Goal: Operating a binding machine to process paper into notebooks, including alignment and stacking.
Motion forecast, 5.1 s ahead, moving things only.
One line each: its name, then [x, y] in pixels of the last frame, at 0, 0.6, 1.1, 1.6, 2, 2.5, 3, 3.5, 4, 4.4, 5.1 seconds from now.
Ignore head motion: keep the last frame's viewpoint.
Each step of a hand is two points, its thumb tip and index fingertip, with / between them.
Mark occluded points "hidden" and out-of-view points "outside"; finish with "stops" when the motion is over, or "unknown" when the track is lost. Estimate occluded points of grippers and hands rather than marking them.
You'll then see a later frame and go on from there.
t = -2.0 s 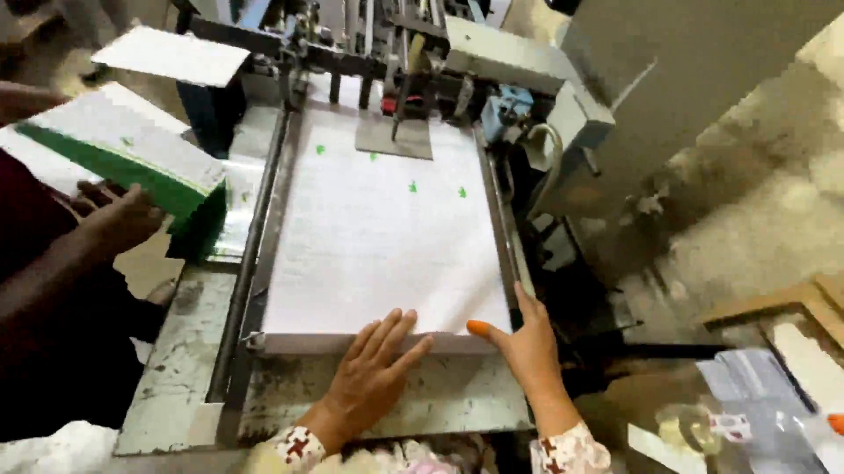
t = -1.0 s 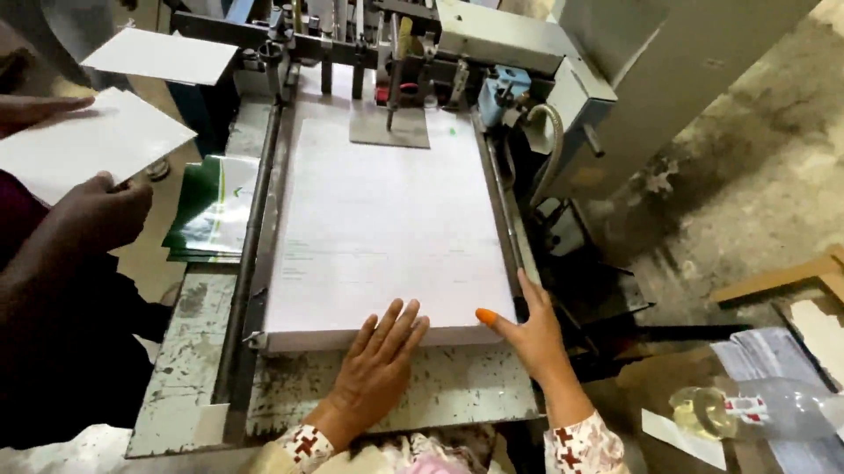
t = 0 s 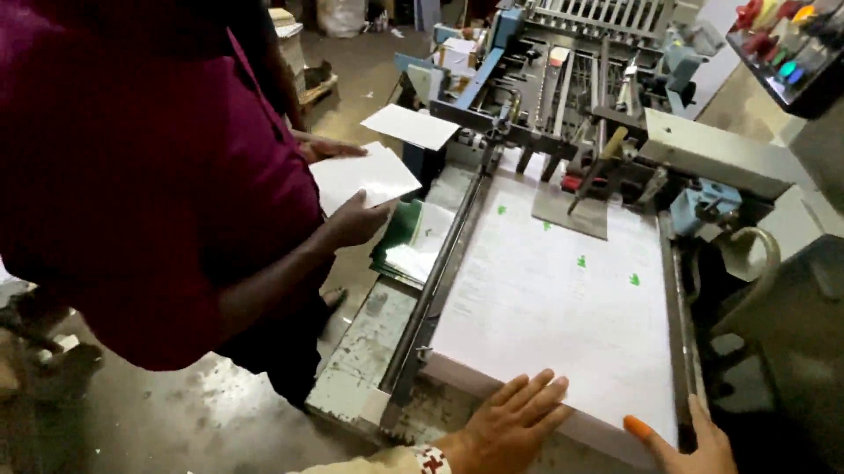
left hand: [538, 428]/[571, 407] [557, 445]/[576, 411] [529, 430]/[569, 411] [539, 429]/[573, 409] [538, 428]/[575, 407] [540, 433]/[582, 419] [544, 433]/[576, 411] [543, 437]/[580, 418] [540, 437]/[578, 409] [542, 437]/[582, 421] [533, 429]/[577, 409]

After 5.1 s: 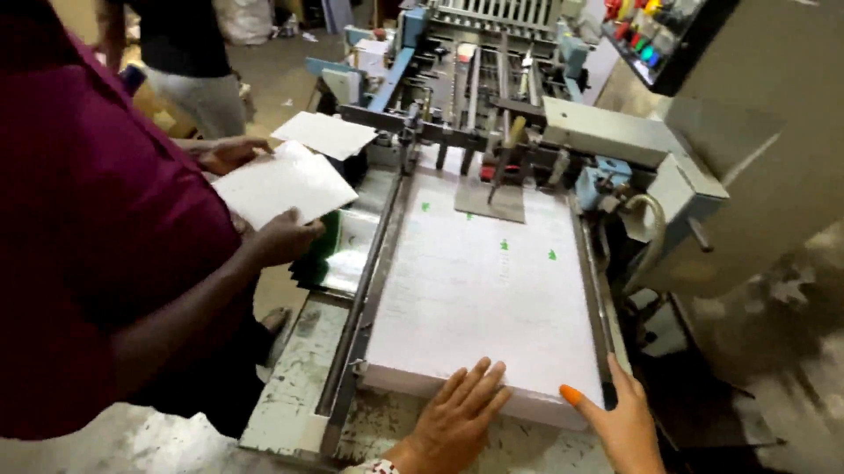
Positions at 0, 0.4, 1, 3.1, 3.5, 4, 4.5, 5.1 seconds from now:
left hand: [476, 414]/[511, 386] [480, 412]/[511, 388] [483, 414]/[509, 392] [501, 425]/[517, 397] [506, 438]/[510, 392] [479, 416]/[516, 399] stops
right hand: [564, 380]/[616, 356] [565, 394]/[616, 357] [562, 388]/[619, 357] [572, 395]/[621, 357] [566, 390]/[618, 357] stops

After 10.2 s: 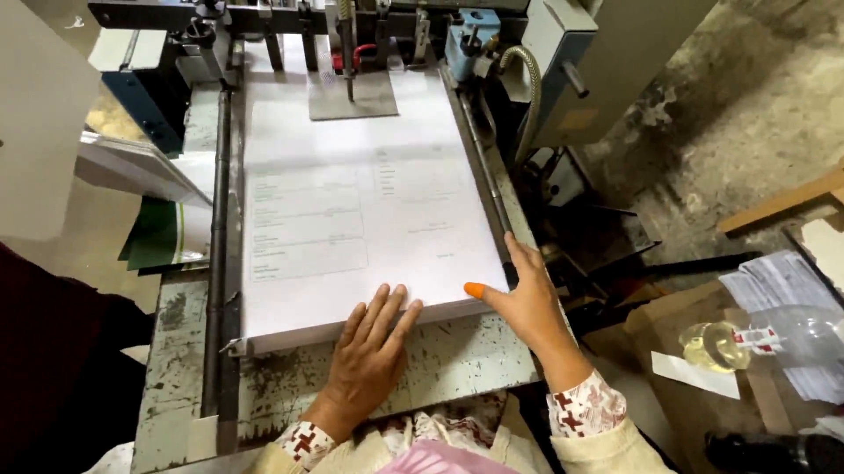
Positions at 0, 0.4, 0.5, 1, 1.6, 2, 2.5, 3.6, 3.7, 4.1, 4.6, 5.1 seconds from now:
left hand: [396, 336]/[418, 302] [402, 337]/[421, 307] [397, 338]/[418, 305] [399, 340]/[425, 310] [396, 340]/[418, 303] [400, 339]/[419, 306] [399, 339]/[425, 309] [390, 337]/[417, 306] [390, 339]/[417, 304] [405, 338]/[421, 310] [418, 345]/[416, 300] [389, 341]/[420, 311]

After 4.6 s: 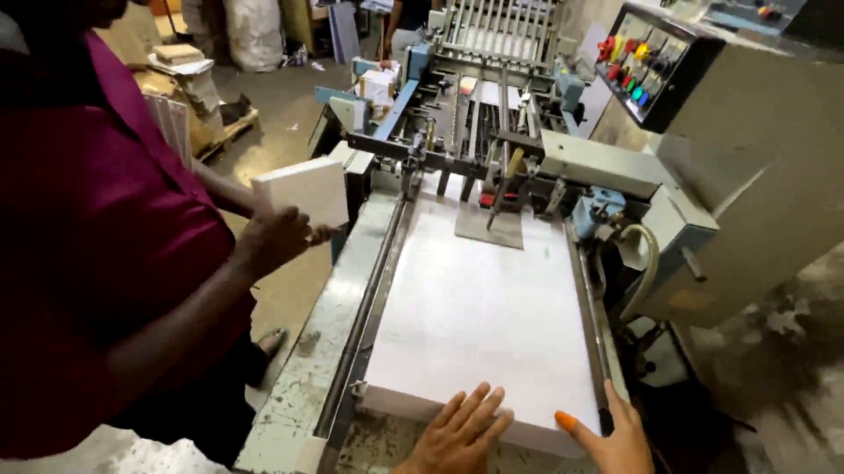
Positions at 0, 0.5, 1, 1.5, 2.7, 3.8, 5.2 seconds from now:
left hand: [504, 458]/[512, 412] [474, 445]/[514, 424] [468, 442]/[512, 418] [474, 445]/[514, 420] stops

